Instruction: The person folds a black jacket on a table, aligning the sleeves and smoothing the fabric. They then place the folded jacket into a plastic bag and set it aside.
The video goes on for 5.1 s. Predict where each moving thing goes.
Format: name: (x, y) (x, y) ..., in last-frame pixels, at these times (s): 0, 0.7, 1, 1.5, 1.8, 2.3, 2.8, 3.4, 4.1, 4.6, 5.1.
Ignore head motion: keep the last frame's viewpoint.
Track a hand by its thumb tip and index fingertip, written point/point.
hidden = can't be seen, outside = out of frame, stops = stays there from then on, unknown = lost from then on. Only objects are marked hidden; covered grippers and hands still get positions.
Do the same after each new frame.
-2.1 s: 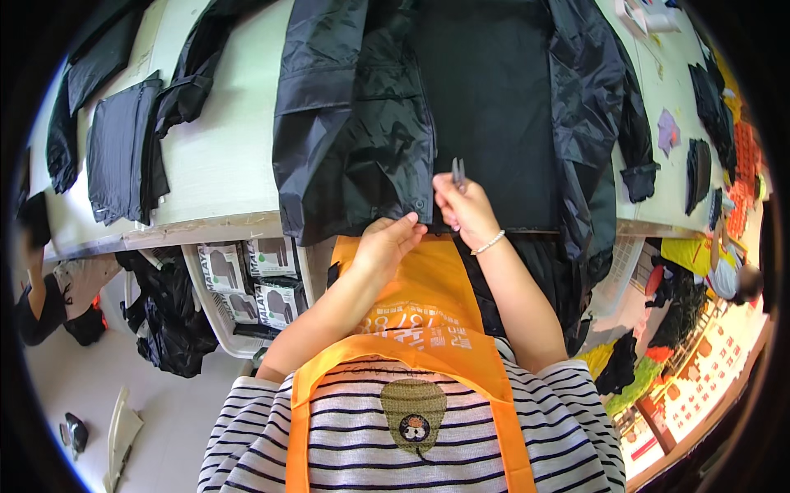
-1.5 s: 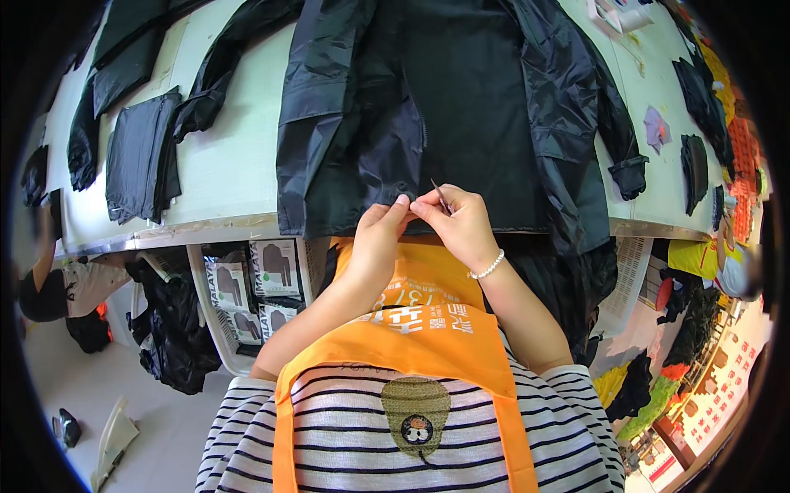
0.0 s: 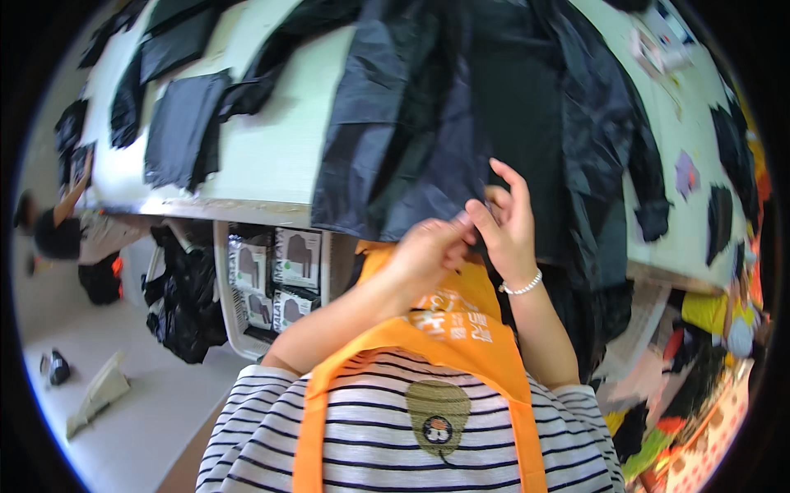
black jacket: (488, 117) (472, 78) (396, 51) (344, 42) (343, 42) (338, 34) (338, 37) (347, 40) (331, 38) stops
small thread snips: hidden hidden (280, 98) (283, 99) (281, 82) (275, 86) (286, 87) (291, 73) (284, 71) (273, 73) (273, 70)
left hand: (463, 215)/(466, 240) (247, 105)/(245, 107) (280, 137)/(278, 128) (262, 108)/(252, 87) (261, 105)/(253, 92) (260, 98)/(249, 87) (265, 95)/(263, 88) (269, 83)/(278, 87) (256, 65)/(262, 67) (252, 63)/(261, 66) (252, 59)/(261, 66)
right hand: (472, 206)/(486, 172) (451, 153)/(452, 145) (274, 106)/(278, 89) (268, 109)/(274, 101) (269, 95)/(285, 79) (269, 92)/(274, 84) (268, 94)/(274, 75) (286, 75)/(284, 68) (272, 76)/(289, 69) (262, 80)/(277, 74) (257, 77)/(275, 70)

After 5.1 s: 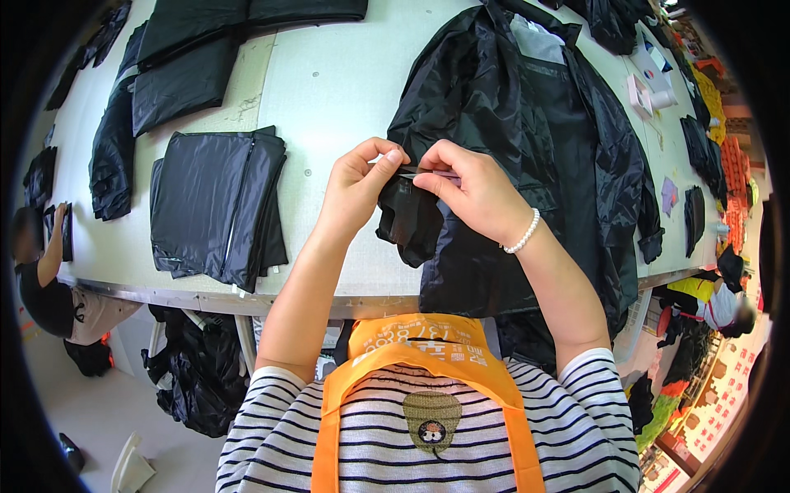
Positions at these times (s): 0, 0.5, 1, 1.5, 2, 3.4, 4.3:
black jacket: (531, 163) (531, 162) (540, 164) (556, 192) (560, 185) (565, 204) (620, 234)
small thread snips: (434, 175) (434, 177) (476, 172) (508, 184) hidden (579, 261) (652, 263)
left hand: (399, 152)/(405, 161) (396, 152)/(401, 160) (351, 270)/(345, 266) (438, 188)/(430, 159) (442, 184)/(436, 184) (438, 290)/(437, 280) (640, 293)/(634, 292)
right hand: (417, 183)/(429, 173) (417, 182)/(429, 173) (441, 180)/(470, 178) (481, 208)/(472, 183) (489, 199)/(499, 197) (576, 269)/(582, 259) (651, 262)/(641, 259)

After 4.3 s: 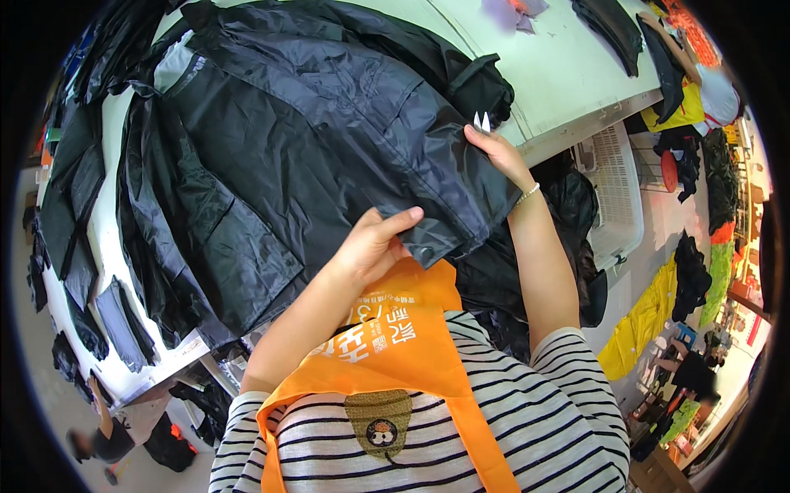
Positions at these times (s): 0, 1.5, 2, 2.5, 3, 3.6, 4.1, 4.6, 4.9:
black jacket: (290, 166) (302, 179) (308, 178) (306, 180) (303, 180) (305, 182) (295, 174) stops
small thread snips: (483, 124) (490, 237) (496, 233) (475, 231) (507, 224) (493, 198) (539, 169) (463, 185) (459, 177)
left hand: (418, 212)/(427, 210) (437, 225)/(441, 232) (440, 222)/(447, 226) (442, 227)/(446, 233) (435, 223)/(443, 226) (438, 200)/(403, 141) (426, 163)/(426, 179) (424, 163)/(428, 166) (423, 163)/(425, 168)
right hand: (471, 125)/(455, 133) (468, 230)/(469, 227) (492, 242)/(501, 226) (471, 242)/(480, 227) (479, 234)/(485, 208) (468, 199)/(462, 198) (500, 165)/(498, 166) (456, 192)/(471, 184) (452, 184)/(468, 177)

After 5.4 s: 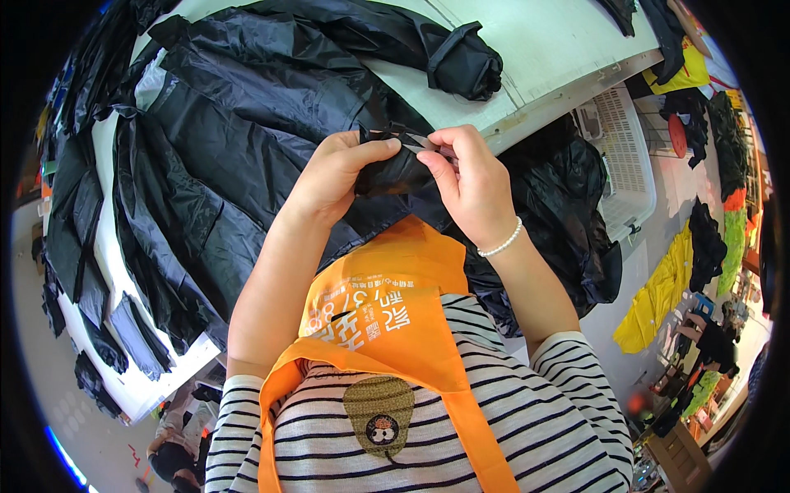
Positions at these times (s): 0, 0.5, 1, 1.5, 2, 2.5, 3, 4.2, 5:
black jacket: (259, 170) (259, 170) (268, 155) (271, 144) (233, 136) (236, 142) (235, 145) (249, 155) (249, 154)
small thread snips: (430, 147) (435, 146) (475, 168) (502, 78) (444, 143) (434, 142) (431, 138) (401, 158) (364, 128)
left hand: (395, 142)/(402, 148) (393, 142)/(392, 152) (382, 218)/(383, 209) (366, 269)/(367, 236) (354, 138)/(345, 104) (358, 146)/(357, 136) (353, 135)/(363, 136) (362, 129)/(357, 129) (349, 118)/(347, 116)
right hand: (422, 155)/(437, 144) (427, 150)/(439, 140) (445, 164)/(451, 171) (475, 78)/(480, 78) (410, 131)/(406, 122) (404, 132)/(407, 128) (396, 141)/(399, 130) (384, 159)/(385, 149) (366, 139)/(383, 127)

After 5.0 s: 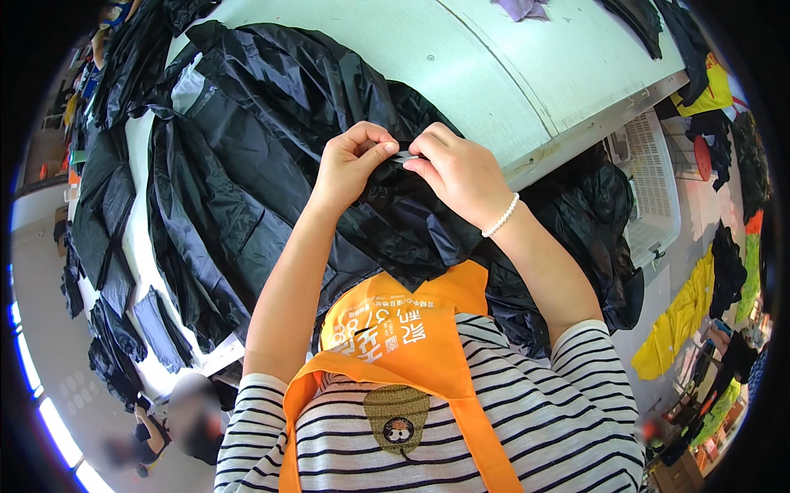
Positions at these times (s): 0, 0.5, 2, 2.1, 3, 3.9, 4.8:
black jacket: (294, 173) (294, 171) (296, 170) (296, 168) (284, 181) (282, 183) (277, 185)
small thread snips: (407, 157) (400, 154) (440, 156) (445, 159) (384, 174) (412, 151) (388, 100)
left hand: (392, 144)/(390, 142) (381, 137)/(379, 138) (319, 231)/(312, 231) (318, 262)/(307, 262) (323, 271)/(315, 270) (348, 178)/(352, 179) (333, 143)/(332, 137)
right hand: (409, 167)/(425, 156) (402, 165)/(420, 154) (424, 185)/(429, 152) (429, 190)/(432, 156) (370, 189)/(368, 172) (382, 177)/(380, 162) (358, 119)/(372, 135)

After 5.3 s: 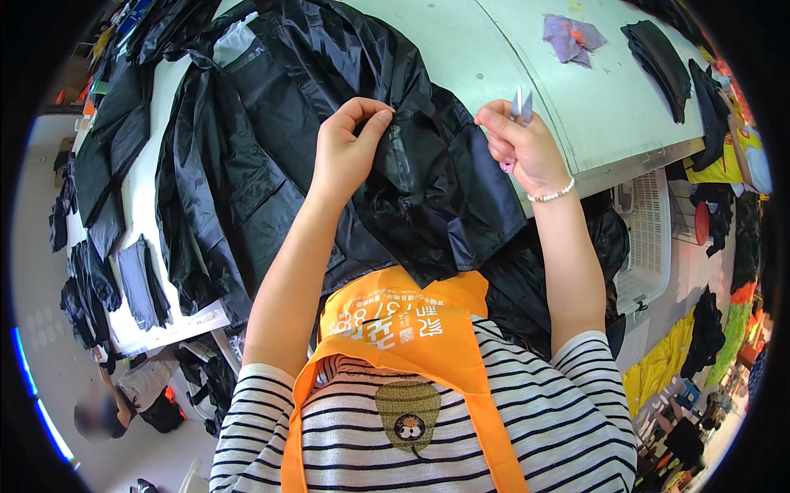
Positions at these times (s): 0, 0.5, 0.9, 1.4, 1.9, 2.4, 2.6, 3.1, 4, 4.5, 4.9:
black jacket: (321, 148) (324, 154) (335, 157) (332, 152) (308, 154) (321, 149) (325, 141) (325, 139) (302, 154) (279, 164) (301, 153)
small thread snips: (520, 117) (582, 210) (591, 289) (537, 238) (427, 154) (432, 122) (426, 123) (404, 127) (434, 138) (425, 186) (468, 213)
left hand: (387, 115)/(386, 113) (359, 118)/(357, 116) (371, 114)/(375, 116) (399, 146)/(406, 112) (394, 159)/(400, 135) (392, 138)/(390, 133) (376, 119)/(375, 112) (376, 112)/(377, 108) (322, 269)/(312, 229) (371, 127)/(359, 123) (342, 153)/(329, 149)
right hand: (483, 112)/(480, 123) (613, 184)/(602, 177) (570, 286)/(567, 295) (472, 373)/(477, 363) (411, 151)/(410, 144) (396, 131)/(406, 117) (417, 134)/(430, 124) (408, 137)/(417, 124) (416, 139)/(429, 136) (407, 190)/(416, 178) (440, 204)/(456, 206)

